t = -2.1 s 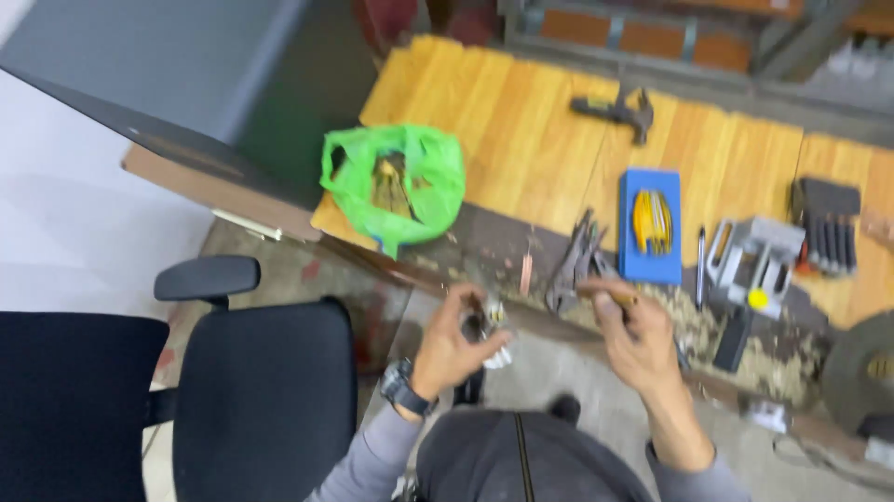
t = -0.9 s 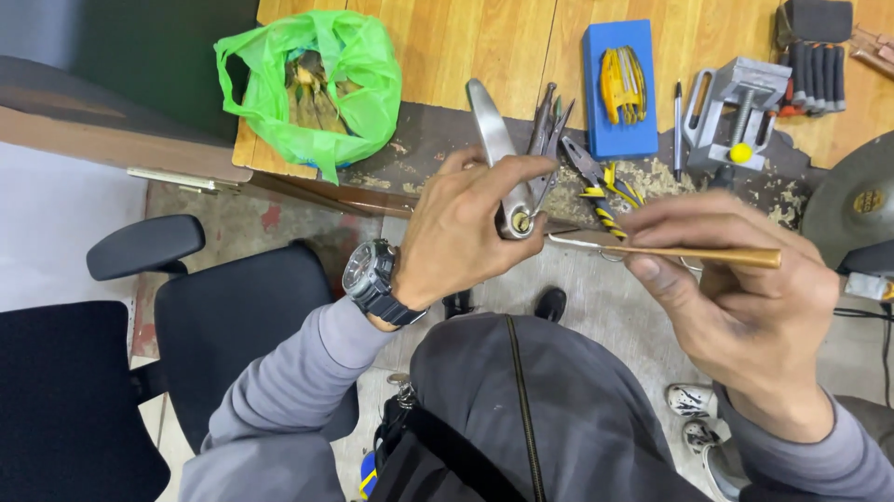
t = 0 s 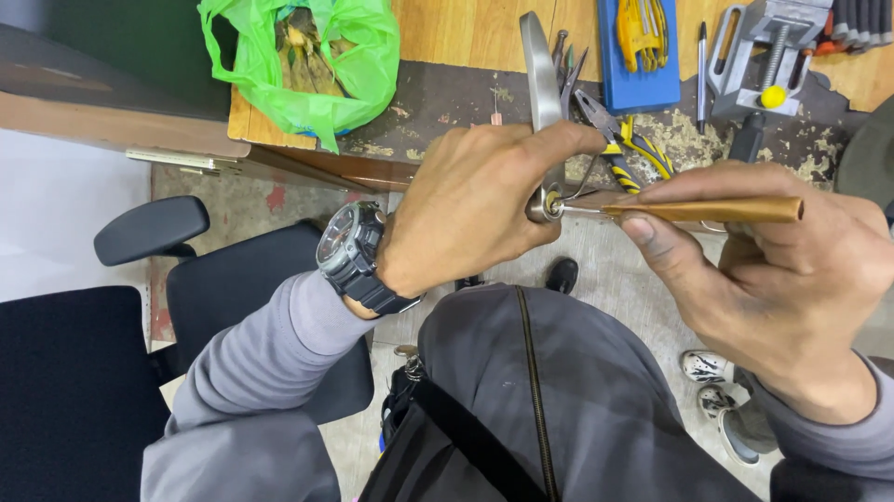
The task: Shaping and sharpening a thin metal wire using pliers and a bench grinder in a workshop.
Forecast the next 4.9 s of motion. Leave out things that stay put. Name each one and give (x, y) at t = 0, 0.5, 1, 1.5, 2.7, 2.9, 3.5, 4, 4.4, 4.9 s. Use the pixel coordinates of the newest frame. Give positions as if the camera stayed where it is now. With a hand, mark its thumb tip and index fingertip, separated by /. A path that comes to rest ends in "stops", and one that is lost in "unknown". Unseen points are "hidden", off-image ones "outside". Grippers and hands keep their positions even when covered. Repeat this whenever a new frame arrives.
silver lever door handle with lock: (546, 114) (554, 106) (568, 108) (583, 123) (593, 138) stops
lock pick with brass-colored handle: (691, 211) (702, 210) (713, 229) (736, 226) (741, 237) (740, 235) (737, 264) (737, 255) (725, 252) (724, 267)
bent wire tension tool: (583, 181) (593, 175) (598, 189) (611, 206) (621, 220) (621, 218) (618, 221) stops
left hand: (554, 220)/(592, 142) (551, 213)/(600, 137) (557, 215)/(608, 142) (568, 232)/(624, 152) (579, 250)/(628, 178) (578, 247)/(632, 177) (578, 248)/(633, 176) (568, 254)/(634, 187) (570, 251)/(627, 187) (569, 249)/(626, 185)
right hand: (631, 212)/(668, 209) (636, 211)/(667, 190) (647, 244)/(662, 212) (661, 238)/(683, 220) (667, 239)/(673, 235) (665, 237)/(670, 234) (670, 260)/(670, 246) (655, 252)/(658, 249) (647, 246)/(675, 240) (666, 261)/(666, 250)

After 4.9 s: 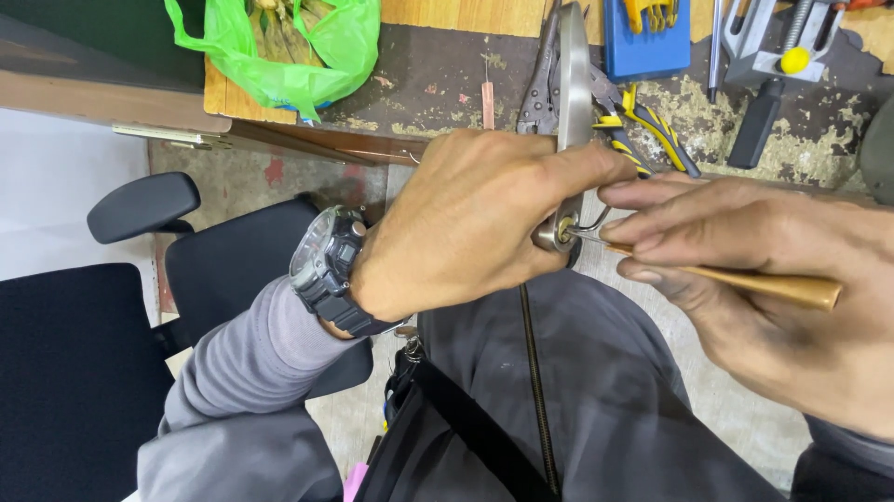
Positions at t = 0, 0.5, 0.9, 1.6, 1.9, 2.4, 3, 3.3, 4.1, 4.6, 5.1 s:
silver lever door handle with lock: (574, 121) (581, 119) (578, 120) (581, 118) (586, 121) (584, 117) (587, 113) (586, 114) (585, 111) (589, 109) (592, 112)
lock pick with brass-colored handle: (712, 273) (726, 258) (720, 252) (722, 275) (731, 259) (727, 242) (723, 261) (726, 258) (726, 234) (726, 251) (728, 280)
bent wire tension tool: (602, 218) (608, 218) (606, 219) (609, 212) (610, 220) (609, 216) (613, 209) (612, 210) (614, 203) stops
left hand: (551, 241)/(614, 171) (554, 247)/(615, 173) (553, 247)/(612, 171) (553, 237)/(617, 167) (552, 245)/(612, 175) (546, 237)/(611, 172) (558, 233)/(607, 168) (562, 247)/(604, 173) (551, 228)/(606, 163) (555, 229)/(605, 160) (560, 233)/(618, 153)
right hand: (649, 263)/(650, 252) (642, 255)/(672, 235) (636, 243)/(657, 231) (655, 267)/(651, 249) (645, 256)/(641, 245) (647, 242)/(674, 223) (655, 256)/(655, 234) (648, 259)/(643, 246) (638, 227)/(645, 215) (652, 245)/(649, 225) (653, 254)/(641, 224)

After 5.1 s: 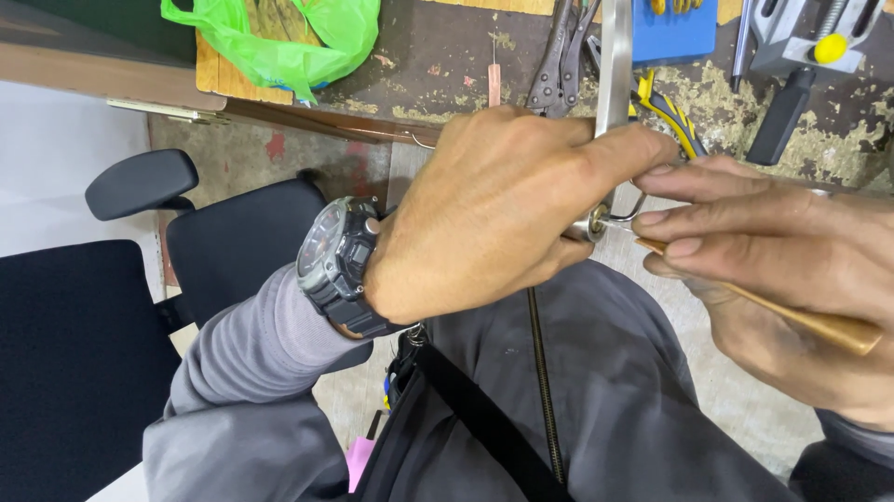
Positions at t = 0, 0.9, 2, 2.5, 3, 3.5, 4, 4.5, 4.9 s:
silver lever door handle with lock: (612, 109) (594, 108) (598, 113) stops
lock pick with brass-colored handle: (747, 296) (737, 245) (739, 247) (741, 241) (742, 242) (744, 267) (741, 250) (738, 254) (731, 260)
left hand: (569, 237)/(638, 157) (570, 226)/(631, 154) (575, 224)/(633, 160) (567, 218)/(628, 160) (559, 223)/(629, 159) (570, 230)/(627, 165) (561, 231)/(622, 169) stops
right hand: (667, 262)/(657, 231) (647, 237)/(649, 219) (646, 236)/(646, 224) (653, 226)/(658, 225) (650, 226)/(658, 224) (653, 253)/(656, 244) (652, 244)/(690, 227) (649, 240)/(695, 224) (649, 239)/(676, 227)

